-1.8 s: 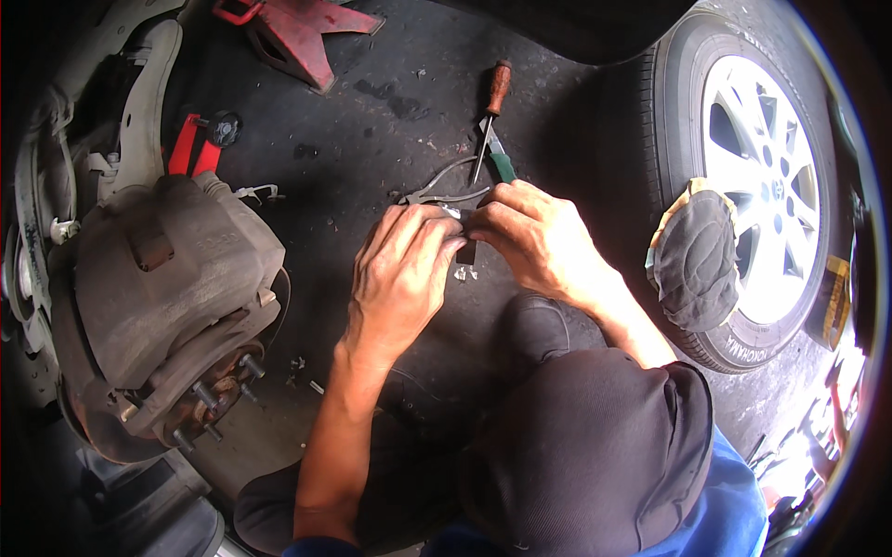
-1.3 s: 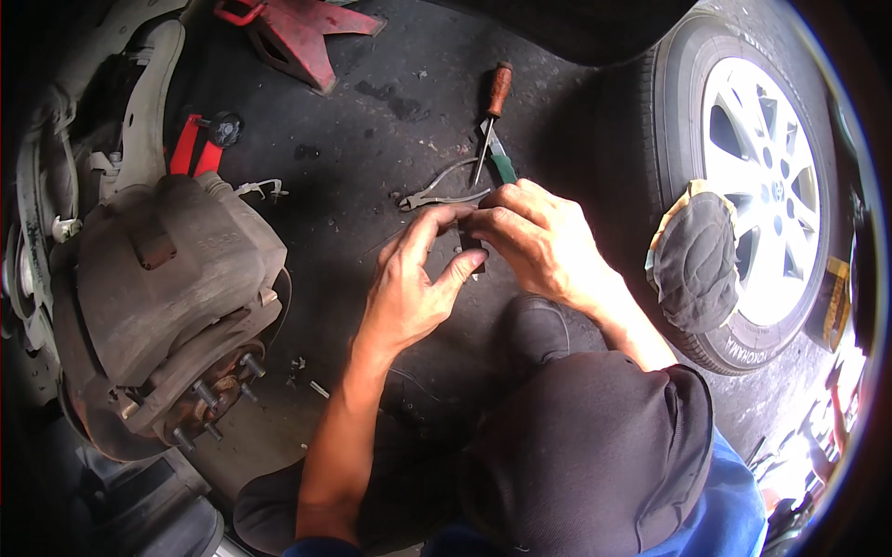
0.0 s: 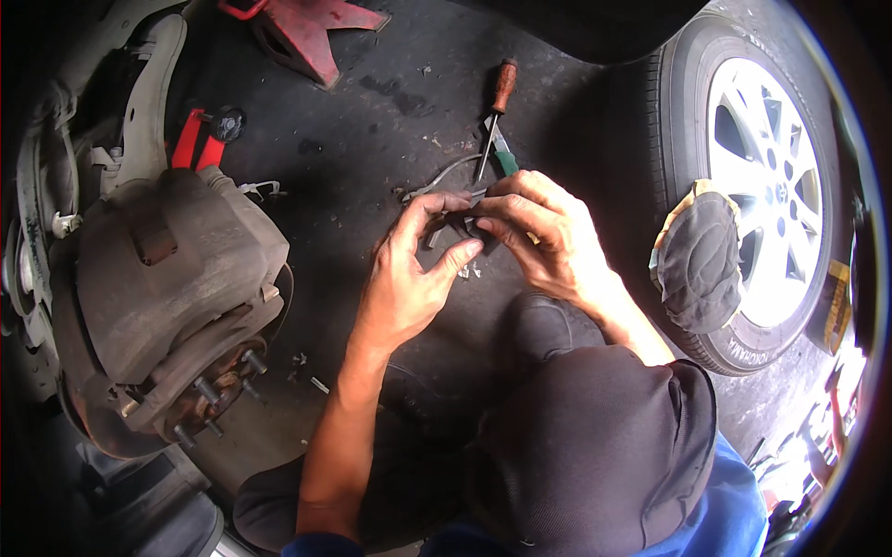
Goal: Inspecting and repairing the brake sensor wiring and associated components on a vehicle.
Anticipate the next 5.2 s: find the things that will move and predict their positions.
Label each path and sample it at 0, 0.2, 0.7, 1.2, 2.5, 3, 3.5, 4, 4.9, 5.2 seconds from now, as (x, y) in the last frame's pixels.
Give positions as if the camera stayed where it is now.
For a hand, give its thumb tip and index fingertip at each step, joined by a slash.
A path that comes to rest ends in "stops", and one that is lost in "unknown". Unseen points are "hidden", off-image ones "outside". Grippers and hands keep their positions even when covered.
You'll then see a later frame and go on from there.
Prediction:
black electrical tape roll: (478, 233) (481, 251) (474, 242) hidden (465, 234) (462, 230) (471, 232) (464, 224) (473, 239) (468, 237)
left hand: (473, 235)/(464, 214) (466, 238)/(467, 209) (479, 236)/(471, 199) (462, 224)/(455, 219) (477, 236)/(461, 206) (449, 229)/(447, 216) (445, 227)/(438, 218) (457, 228)/(447, 216) stops
right hand: (484, 230)/(482, 210) (488, 222)/(489, 202) (487, 228)/(489, 209) (489, 235)/(486, 213) (492, 214)/(491, 202) (471, 230)/(482, 215) (468, 228)/(466, 201) (474, 226)/(480, 214) (473, 235)/(476, 211) (476, 235)/(488, 218)

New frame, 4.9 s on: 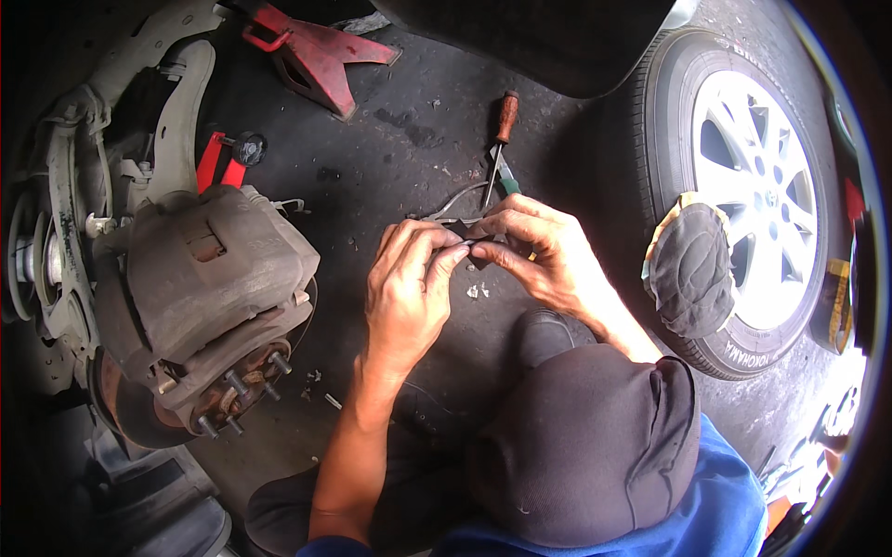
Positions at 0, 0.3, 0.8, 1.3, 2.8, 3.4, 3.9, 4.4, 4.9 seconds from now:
black electrical tape roll: (477, 256) (473, 255) (485, 256) (478, 259) (479, 236) (474, 243) (487, 256) (472, 238) (470, 247)
left hand: (459, 249)/(451, 242) (459, 251)/(452, 242) (464, 247)/(459, 240) (474, 255)/(466, 228) (471, 249)/(457, 226) (474, 251)/(462, 232) (473, 249)/(460, 232) (470, 246)/(459, 223) (479, 255)/(462, 228)
right hand: (477, 252)/(479, 232) (480, 253)/(491, 238) (490, 253)/(486, 234) (484, 247)/(487, 233) (485, 237)/(494, 228) (480, 246)/(484, 229) (488, 242)/(497, 233) (479, 243)/(483, 227) (483, 237)/(492, 230)

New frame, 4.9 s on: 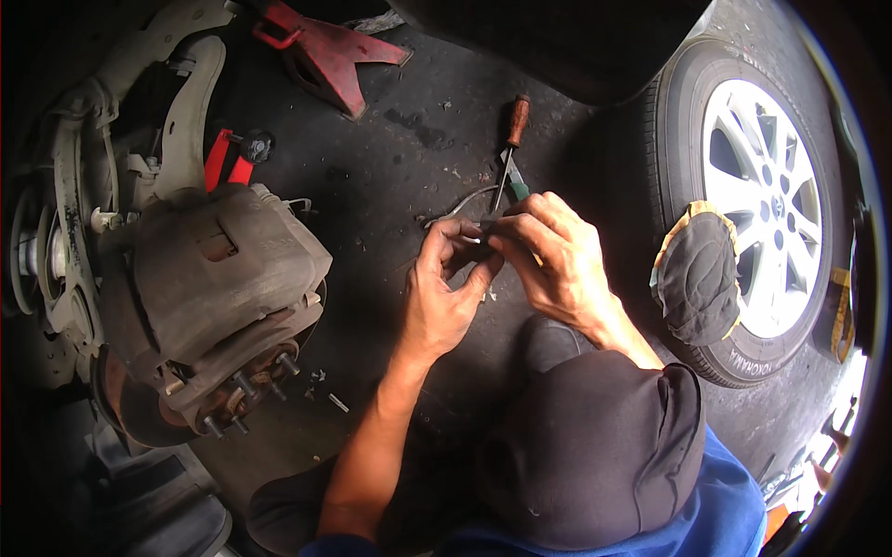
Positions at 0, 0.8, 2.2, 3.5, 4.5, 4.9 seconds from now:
black electrical tape roll: (484, 251) (494, 263) (487, 272) (478, 263) (491, 267) (494, 267)
left hand: (492, 258)/(476, 231) (477, 249)/(472, 242) (491, 266)/(478, 243) (479, 266)/(475, 247) (483, 264)/(478, 248) (483, 255)/(473, 241)
right hand: (497, 241)/(507, 234) (499, 254)/(499, 239) (494, 255)/(501, 243) (495, 262)/(500, 253) (501, 257)/(507, 248) (498, 254)/(508, 244)

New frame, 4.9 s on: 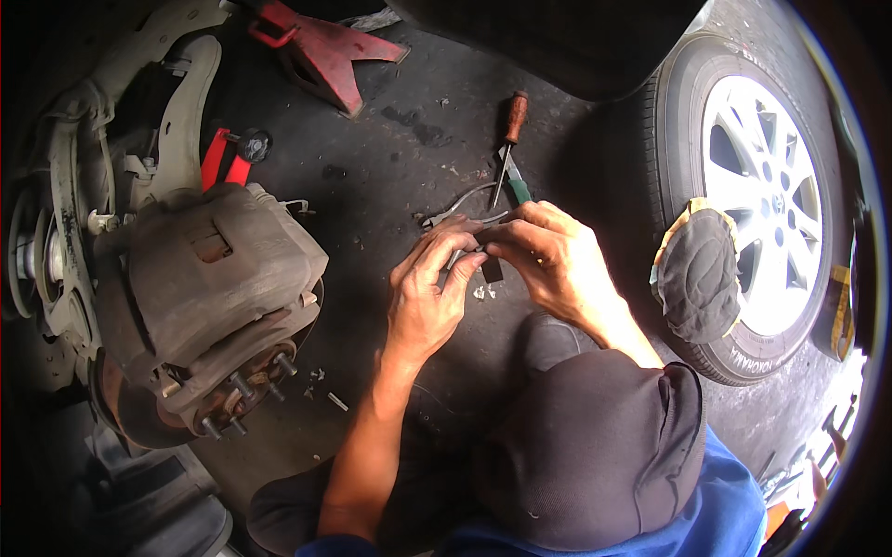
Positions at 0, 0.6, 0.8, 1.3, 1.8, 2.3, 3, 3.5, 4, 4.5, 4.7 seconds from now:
black electrical tape roll: (491, 266) (495, 265) (496, 256) (487, 262) (495, 258) (491, 256) (490, 259) (500, 241) (463, 236) (480, 244) (481, 253)
left hand: (479, 253)/(469, 240) (500, 262)/(477, 234) (491, 257)/(474, 226) (479, 247)/(474, 238) (484, 255)/(466, 227) (477, 250)/(469, 237) (477, 241)/(473, 231) (495, 235)/(483, 213) (459, 237)/(453, 225) (467, 230)/(465, 217) (477, 241)/(467, 219)
right hand: (495, 252)/(504, 242) (500, 241)/(501, 230) (501, 240)/(511, 232) (496, 248)/(503, 239) (500, 244)/(511, 237) (493, 254)/(494, 235) (493, 248)/(504, 237) (504, 222)/(506, 212) (478, 229)/(485, 216) (483, 226)/(491, 206) (482, 234)/(492, 215)

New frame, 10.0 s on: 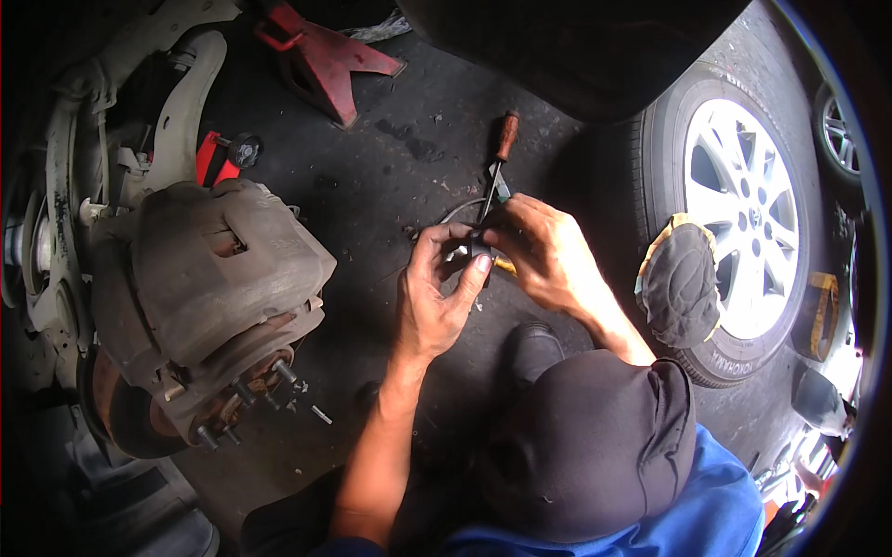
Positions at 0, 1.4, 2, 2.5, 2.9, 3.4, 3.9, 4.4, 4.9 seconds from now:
black electrical tape roll: (479, 259) (470, 269) (471, 264) (430, 252) (408, 251) (416, 245) (406, 241) (411, 235) (414, 235)
metal cutting pliers: (446, 220) (446, 220) (446, 220) (446, 220) (446, 220) (451, 237) (496, 219) (481, 258) (477, 239)
left hand: (480, 259)/(465, 229) (462, 245)/(461, 236) (473, 253)/(458, 233) (421, 246)/(409, 240) (381, 247)/(373, 243) (394, 242)/(385, 238) (385, 240)/(379, 238) (394, 235)/(390, 232) (394, 231)/(388, 226)
right hand: (487, 238)/(500, 228) (474, 245)/(487, 248) (476, 245)/(484, 235) (467, 219)/(465, 208) (450, 239)/(445, 219) (459, 239)/(455, 224) (480, 223)/(479, 215) (478, 287)/(465, 246) (480, 240)/(475, 219)

